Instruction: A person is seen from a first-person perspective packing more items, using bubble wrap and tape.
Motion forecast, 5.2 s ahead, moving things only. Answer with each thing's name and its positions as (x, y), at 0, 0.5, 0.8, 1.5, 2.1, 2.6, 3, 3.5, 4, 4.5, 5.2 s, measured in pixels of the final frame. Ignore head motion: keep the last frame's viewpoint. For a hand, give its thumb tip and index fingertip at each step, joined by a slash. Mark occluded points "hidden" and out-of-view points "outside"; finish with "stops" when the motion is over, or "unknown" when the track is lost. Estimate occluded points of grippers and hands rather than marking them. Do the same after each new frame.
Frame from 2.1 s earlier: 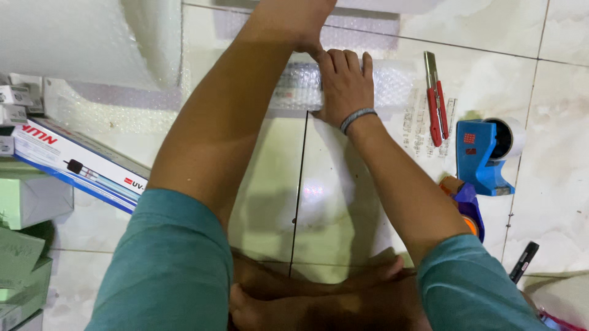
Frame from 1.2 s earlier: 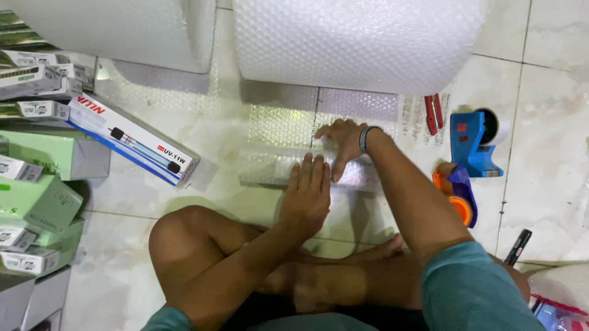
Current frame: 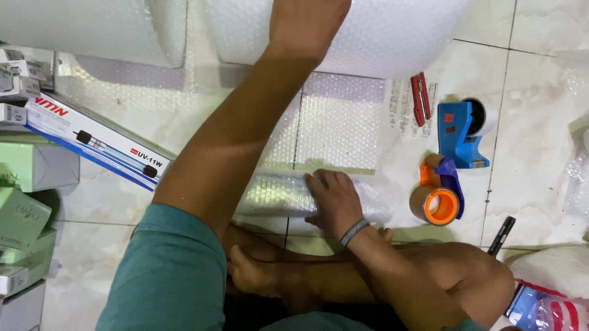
long box wrapped in bubble wrap: (308, 196) (298, 140) (305, 166) (312, 160) (305, 166) (305, 166) (305, 166) (309, 186) (291, 176) (327, 168) (308, 146)
large bubble wrap roll: (336, 29) (333, 22) (330, 22) (335, 20) (335, 20) (335, 20) (335, 20) (327, 7) (332, 5) stops
red utility knife: (420, 98) (420, 98) (436, 94) (472, 85) (253, 117) (366, 122) (431, 108) (416, 122) stops
left hand: (296, 13)/(327, 28) (304, 176)/(307, 121) (310, 194)/(308, 146) (319, 168)/(307, 112) (241, 132)/(244, 101) (240, 132)/(242, 99) (275, 106)/(279, 79) (307, 40)/outside (291, 152)/(291, 148) (305, 208)/(309, 149) (307, 187)/(317, 170)
right hand: (308, 227)/(309, 180) (314, 121)/(305, 84) (324, 28)/(337, 19) (456, 96)/(465, 83) (261, 127)/(244, 122) (369, 133)/(352, 126) (421, 124)/(426, 101) (299, 225)/(299, 155) (301, 195)/(302, 140) (317, 204)/(303, 166) (471, 163)/(468, 155)

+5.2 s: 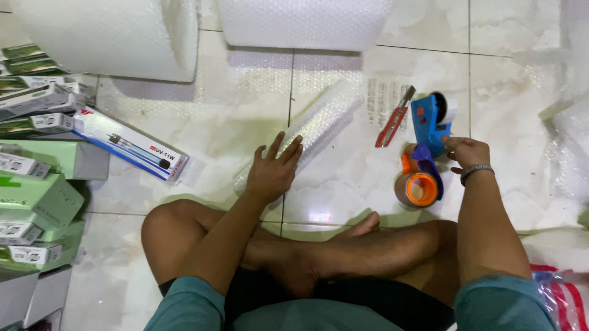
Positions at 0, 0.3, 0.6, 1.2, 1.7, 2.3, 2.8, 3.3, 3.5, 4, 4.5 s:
long box wrapped in bubble wrap: (297, 138) (301, 139) (296, 141) (301, 138) (302, 138) (293, 125) (296, 159) (303, 162) (299, 157) (298, 140) (310, 151)
light blue dispenser with clear tape: (431, 122) (433, 126) (428, 135) (423, 132) (423, 132) (423, 132) (423, 132) (423, 132) (423, 132) (423, 132) (420, 109)
left hand: (295, 168)/(303, 152) (294, 171)/(302, 154) (293, 170)/(300, 156) (298, 171)/(303, 159) (297, 169)/(302, 162) (297, 183)/(240, 123) (304, 205)/(289, 170) (295, 169)/(251, 124) (287, 162)/(289, 119) (313, 161)/(306, 137) (326, 173)/(320, 153)
right hand: (449, 150)/(447, 144) (454, 151)/(454, 149) (456, 171)/(463, 172) (356, 148)/(359, 145) (317, 158)/(335, 148) (289, 176)/(301, 136) (312, 189)/(311, 160) (310, 167)/(301, 148) (294, 188)/(293, 146) (436, 144)/(451, 117) (428, 127)/(439, 135)

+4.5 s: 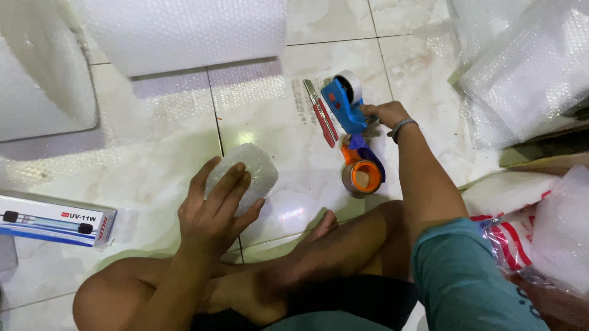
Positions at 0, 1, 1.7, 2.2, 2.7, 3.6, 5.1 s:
long box wrapped in bubble wrap: (244, 177) (238, 201) (228, 185) (233, 189) (232, 183) (244, 189) (241, 176)
light blue dispenser with clear tape: (344, 102) (332, 114) (332, 114) (346, 107) (341, 106) (336, 112) (336, 112)
left hand: (262, 199)/(249, 182) (254, 213)/(244, 201) (234, 205)/(210, 169) (234, 201)/(231, 191) (238, 197)/(230, 184) (247, 196)/(242, 181) (258, 216)/(202, 166)
right hand: (357, 115)/(370, 119) (266, 183)/(269, 189) (285, 179)/(310, 146) (369, 115)/(372, 111) (377, 122)/(378, 128) (261, 189)/(290, 183) (263, 213)/(271, 201)

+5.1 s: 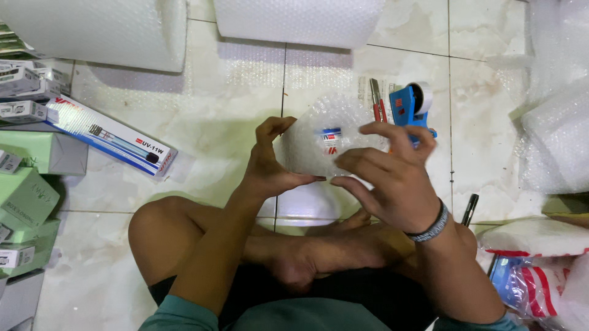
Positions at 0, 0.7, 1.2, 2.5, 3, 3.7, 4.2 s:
long box wrapped in bubble wrap: (324, 143) (311, 143) (305, 150) (306, 136) (309, 144) (323, 152) (312, 139)
left hand: (322, 186)/(287, 127) (320, 177)/(305, 149) (296, 152)/(273, 97) (307, 150)/(305, 147) (310, 160)/(308, 154) (320, 161)/(317, 166) (311, 156)/(313, 145)
right hand: (342, 178)/(351, 170) (333, 159)/(332, 139) (309, 162)/(306, 131) (427, 155)/(430, 158) (387, 134)/(386, 138) (338, 148)/(356, 128) (424, 127)/(437, 122)

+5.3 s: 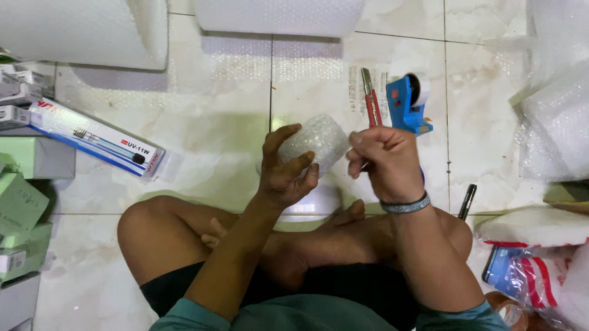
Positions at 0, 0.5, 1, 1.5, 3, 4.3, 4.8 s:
long box wrapped in bubble wrap: (311, 149) (312, 151) (274, 121) (305, 143) (223, 125) (281, 143) (239, 128)
orange and blue tape gun with brown tape: (398, 172) (398, 172) (398, 170) (401, 137) (310, 168) (337, 160) (321, 153)
left hand: (316, 169)/(312, 163) (318, 164)/(306, 167) (298, 135)/(258, 91) (312, 180)/(311, 115) (171, 101)/(184, 82) (296, 181)/(289, 114) (223, 115)/(215, 94)
right hand: (356, 141)/(358, 145) (324, 155)/(337, 154) (402, 183)/(416, 168) (405, 166)/(408, 108) (315, 188)/(314, 165) (340, 186)/(346, 160) (326, 178)/(326, 153)

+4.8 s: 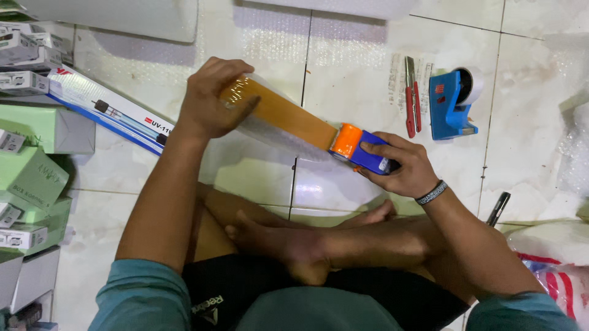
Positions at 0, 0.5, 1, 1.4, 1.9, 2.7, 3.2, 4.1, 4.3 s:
long box wrapped in bubble wrap: (276, 118) (278, 124) (369, 150) (362, 139) (362, 134) (315, 125) (268, 107) (370, 164) (351, 157)
orange and blue tape gun with brown tape: (362, 152) (370, 158) (448, 163) (466, 163) (471, 161) (361, 138) (349, 150) (436, 175) (420, 175)
left hand: (260, 102)/(253, 77) (335, 161)/(344, 134) (388, 189)/(386, 133) (356, 136)/(369, 108) (360, 179)/(370, 114) (322, 157)/(328, 90) (241, 124)/(238, 66) (383, 202)/(390, 151) (355, 190)/(365, 133)
right hand: (359, 177)/(364, 150) (373, 182)/(375, 152) (458, 203)/(439, 156) (445, 184)/(427, 173) (450, 193)/(477, 142) (355, 167)/(370, 139) (350, 173)/(352, 150) (446, 220)/(439, 163) (423, 208)/(431, 176)

